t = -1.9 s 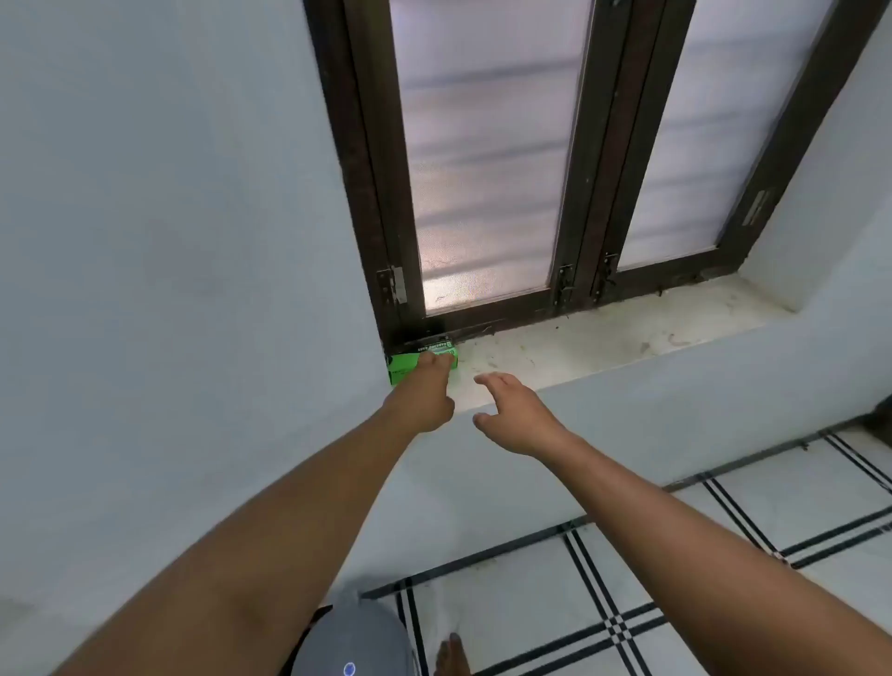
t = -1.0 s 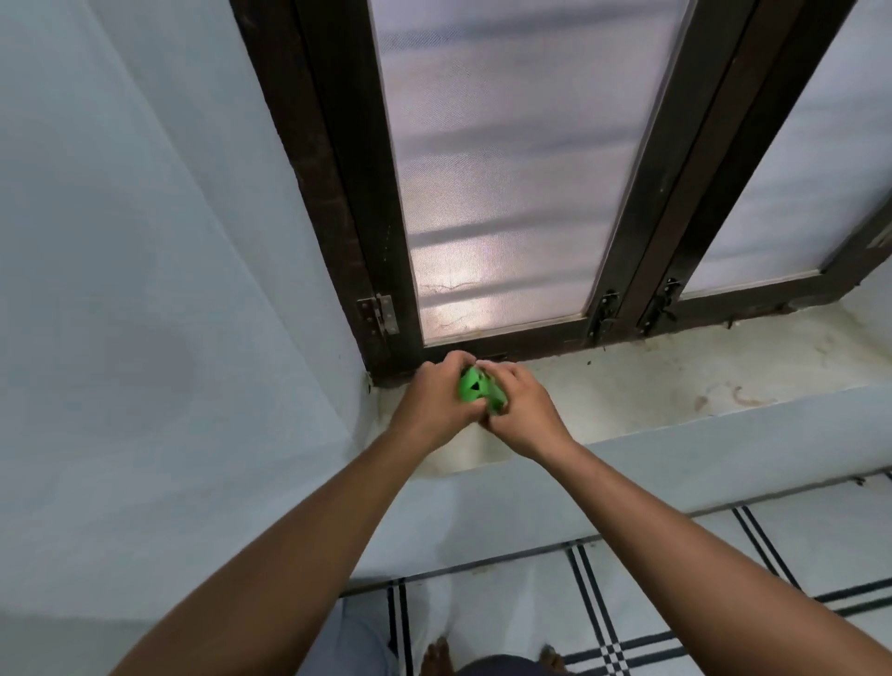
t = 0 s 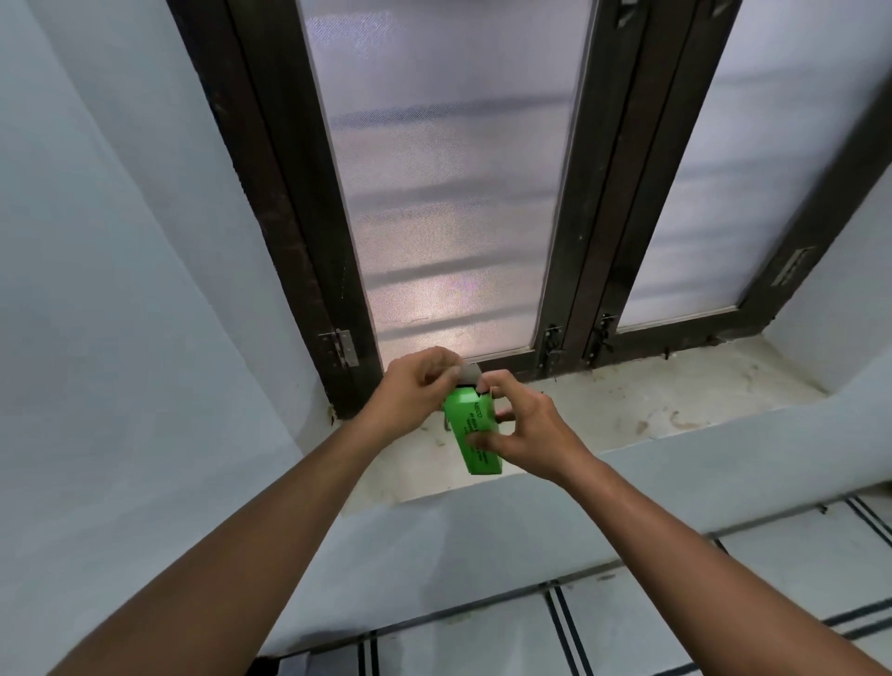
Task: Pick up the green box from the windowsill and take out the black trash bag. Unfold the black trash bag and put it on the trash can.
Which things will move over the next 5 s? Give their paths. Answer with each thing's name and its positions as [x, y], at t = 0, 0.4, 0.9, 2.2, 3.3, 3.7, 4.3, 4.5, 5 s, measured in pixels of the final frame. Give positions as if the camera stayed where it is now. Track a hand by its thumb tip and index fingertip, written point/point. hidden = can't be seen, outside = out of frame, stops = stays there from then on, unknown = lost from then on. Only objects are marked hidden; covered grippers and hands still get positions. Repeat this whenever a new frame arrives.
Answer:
green cardboard box: [474, 426] [474, 429] [457, 411] [408, 449] stops
roll of black trash bags: hidden hidden hidden [472, 402] [429, 433] [410, 389] [393, 403] stops
black trash bag: hidden hidden hidden hidden [469, 426] [498, 404] [455, 426] [433, 414] [423, 432]
left hand: [458, 372]/[463, 369] [472, 382]/[464, 386] [467, 423]/[464, 352] [450, 391]/[447, 390] [460, 393]/[465, 407] [433, 420]/[432, 418] [393, 406]/[405, 409] [372, 411]/[369, 419] [382, 429]/[372, 426]
right hand: [474, 435]/[479, 393] [470, 435]/[469, 375] [454, 407]/[476, 369] [477, 400]/[471, 410] [440, 427]/[446, 434] [567, 403]/[557, 404] [484, 435]/[470, 409] [446, 413]/[441, 410] [434, 443]/[418, 421]

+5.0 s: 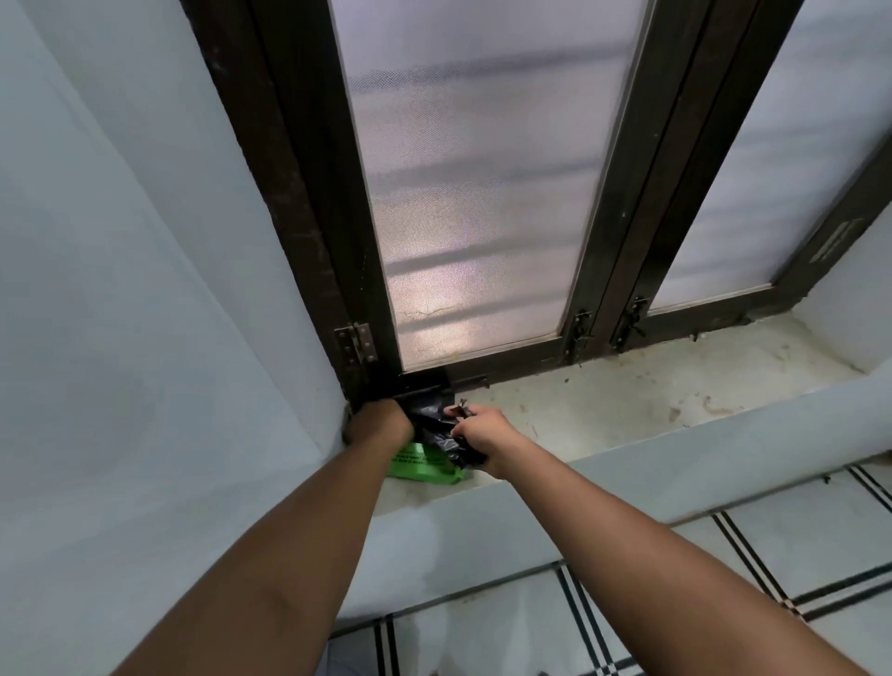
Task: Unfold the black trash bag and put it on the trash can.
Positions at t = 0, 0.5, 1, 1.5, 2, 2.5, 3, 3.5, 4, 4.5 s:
roll of black trash bags: [415, 392] [415, 387] [466, 383] [457, 398] [459, 394] [457, 391] [459, 372] [446, 360] [483, 359] [493, 364]
black trash bag: [449, 428] [463, 413] [506, 394] [522, 396] [523, 403] [527, 404] [524, 417] [510, 378] [543, 409] [551, 400]
left hand: [403, 425]/[391, 421] [432, 411]/[420, 392] [485, 400]/[466, 392] [481, 400]/[477, 389] [486, 398]/[477, 386] [485, 403]/[480, 380] [480, 379]/[472, 367] [475, 369]/[466, 373] [497, 382]/[485, 380] [486, 395]/[481, 376]
right hand: [461, 440]/[443, 417] [453, 397]/[452, 399] [490, 395]/[491, 388] [516, 385]/[525, 371] [498, 387]/[510, 386] [504, 392]/[515, 396] [503, 404]/[499, 404] [521, 389]/[512, 377] [518, 394]/[514, 377] [553, 403]/[550, 410]

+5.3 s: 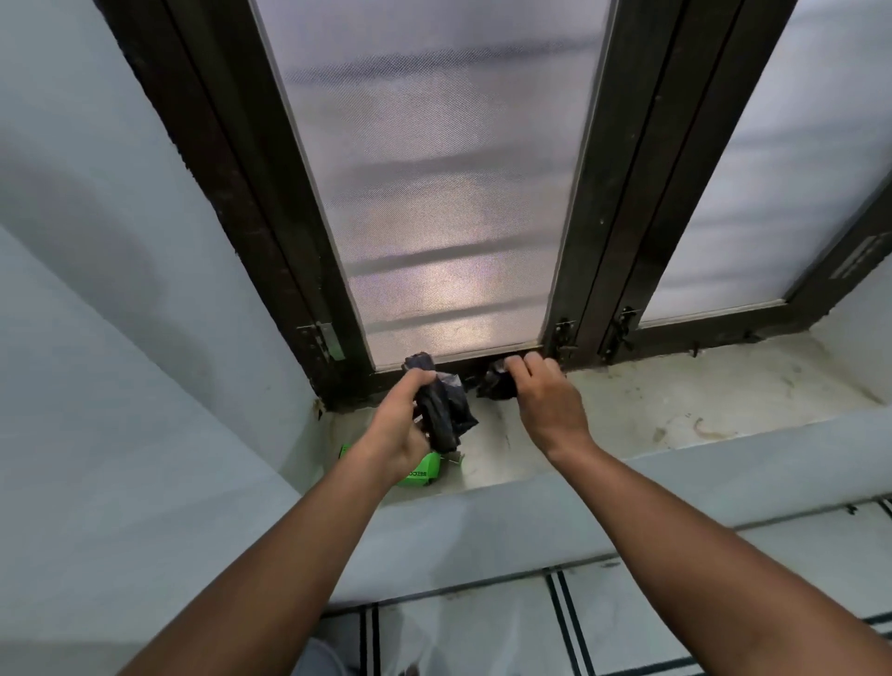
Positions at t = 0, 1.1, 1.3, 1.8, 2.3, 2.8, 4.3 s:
green cardboard box: [421, 468] [421, 468] [421, 468] [379, 458] [412, 438] stops
roll of black trash bags: [435, 403] [488, 408] [476, 410] [474, 433] [425, 394] [415, 400] hidden
black trash bag: [498, 381] [510, 426] stops
left hand: [440, 380]/[445, 384] [470, 397]/[472, 385] [435, 396]/[441, 388] [425, 466]/[427, 428] [379, 398]/[371, 392] [401, 409]/[398, 387] [411, 441]/[392, 409]
right hand: [536, 395]/[516, 374] [517, 421]/[505, 409] [499, 417]/[520, 419] [498, 444]/[489, 419] [455, 402]/[438, 383] [447, 381]/[413, 384] [401, 405]/[397, 400]

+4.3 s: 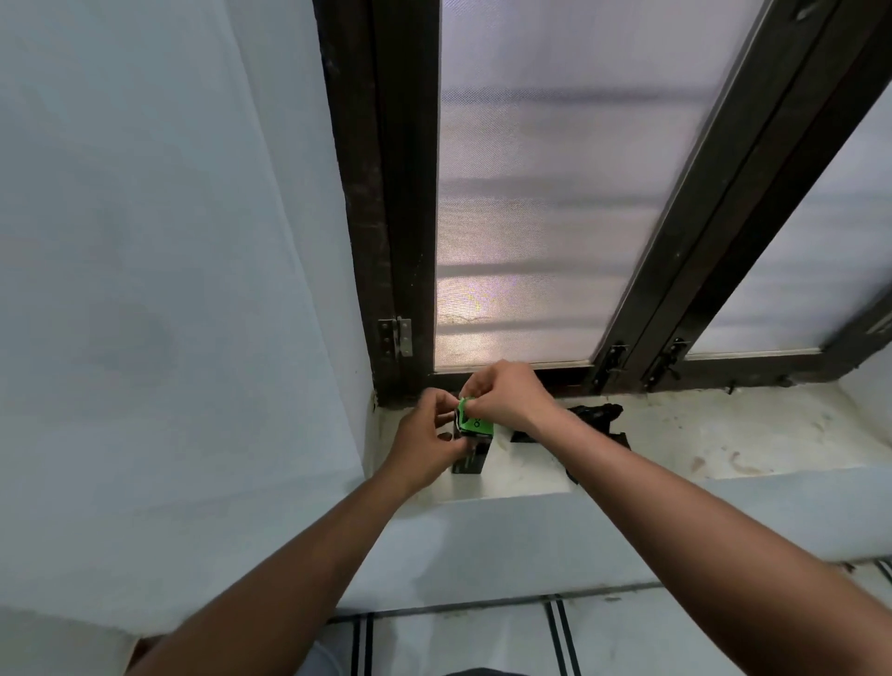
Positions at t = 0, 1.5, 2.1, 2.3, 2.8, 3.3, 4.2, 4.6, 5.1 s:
green cardboard box: [472, 438] [436, 436] [422, 423] [422, 431] stops
black trash bag: [591, 425] [591, 425] [591, 425] [604, 432] [566, 481] [576, 501] outside outside hidden
left hand: [472, 440]/[458, 408] [438, 407]/[400, 409] [422, 453]/[414, 434] [444, 463]/[443, 439] [517, 484]/[504, 443] [524, 468]/[525, 474] [461, 674]/outside outside outside
right hand: [468, 404]/[463, 399] [466, 439]/[469, 443] [480, 435]/[461, 416] [538, 438]/[530, 410] [527, 458]/[512, 454] [524, 487]/[521, 491] outside/[489, 672] outside outside

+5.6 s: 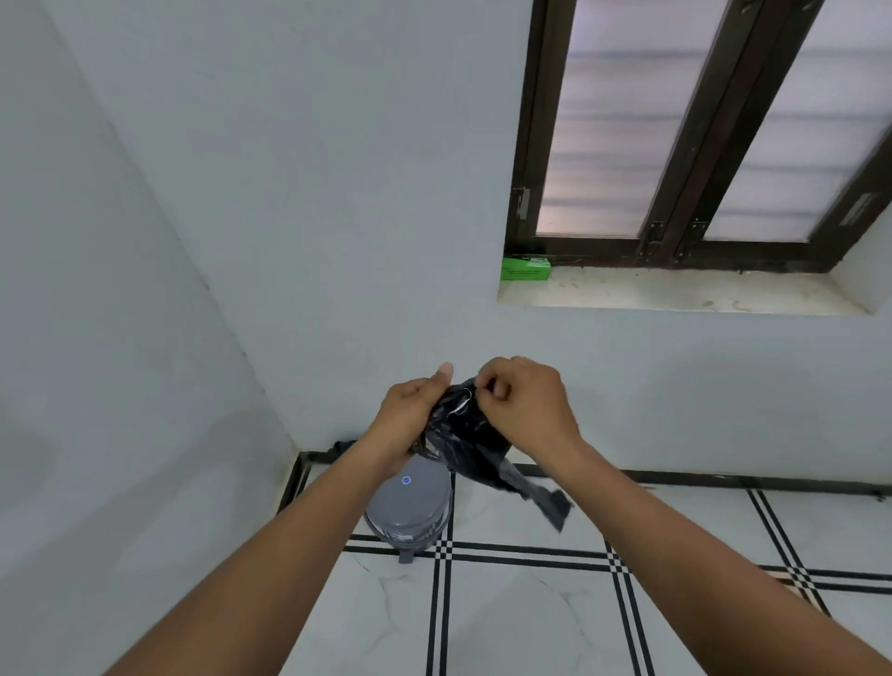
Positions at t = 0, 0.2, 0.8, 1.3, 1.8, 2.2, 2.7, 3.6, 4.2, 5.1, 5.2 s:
black trash bag: [474, 440] [424, 426] [341, 414] [331, 407] [338, 412] [353, 417] [364, 422] [378, 403] [388, 401] [386, 481] [383, 409]
left hand: [458, 371]/[460, 405] [417, 394]/[420, 410] [335, 396]/[336, 412] [321, 416]/[336, 416] [297, 414]/[294, 395] [334, 413]/[318, 404] [311, 407]/[333, 408] [354, 386]/[320, 380] [289, 412]/[292, 372] [339, 436]/[335, 416] [333, 406]/[320, 370]
right hand: [490, 388]/[481, 388] [437, 394]/[426, 386] [332, 390]/[344, 399] [308, 406]/[329, 405] [384, 424]/[383, 417] [382, 406]/[391, 415] [420, 430]/[390, 422] [449, 429]/[442, 428] [493, 437]/[487, 422] [458, 442]/[454, 449] [457, 406]/[458, 382]

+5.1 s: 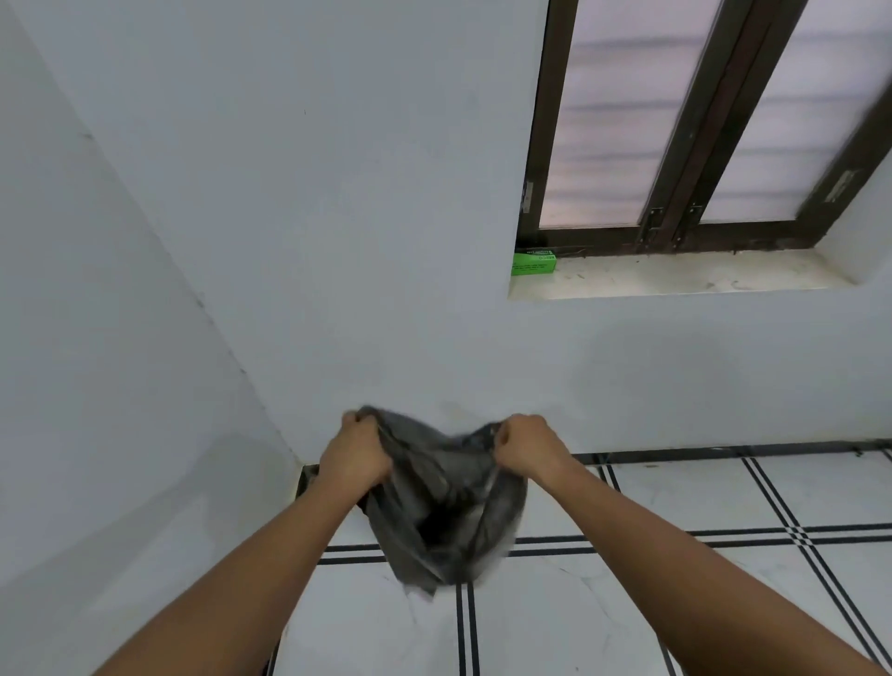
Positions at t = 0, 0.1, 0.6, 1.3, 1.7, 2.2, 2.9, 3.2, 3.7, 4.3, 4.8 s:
black trash bag: [443, 495] [433, 420] [428, 428] [372, 444] [360, 445] [350, 430] [358, 427] [365, 437] [401, 475] [423, 472] [427, 468]
left hand: [384, 453]/[373, 431] [374, 422]/[357, 385] [362, 419]/[345, 376] [311, 456]/[299, 403] [301, 460]/[304, 396] [294, 447]/[299, 389] [313, 446]/[320, 393] [320, 457]/[332, 409] [363, 486]/[375, 453] [391, 471]/[405, 449] [381, 463]/[394, 456]
right hand: [510, 446]/[508, 455] [507, 410]/[503, 385] [495, 444]/[492, 426] [426, 422]/[435, 437] [424, 443]/[407, 445] [404, 412]/[396, 413] [401, 427]/[401, 410] [402, 442]/[403, 425] [431, 480]/[433, 475] [451, 472]/[448, 459] [455, 459]/[455, 464]

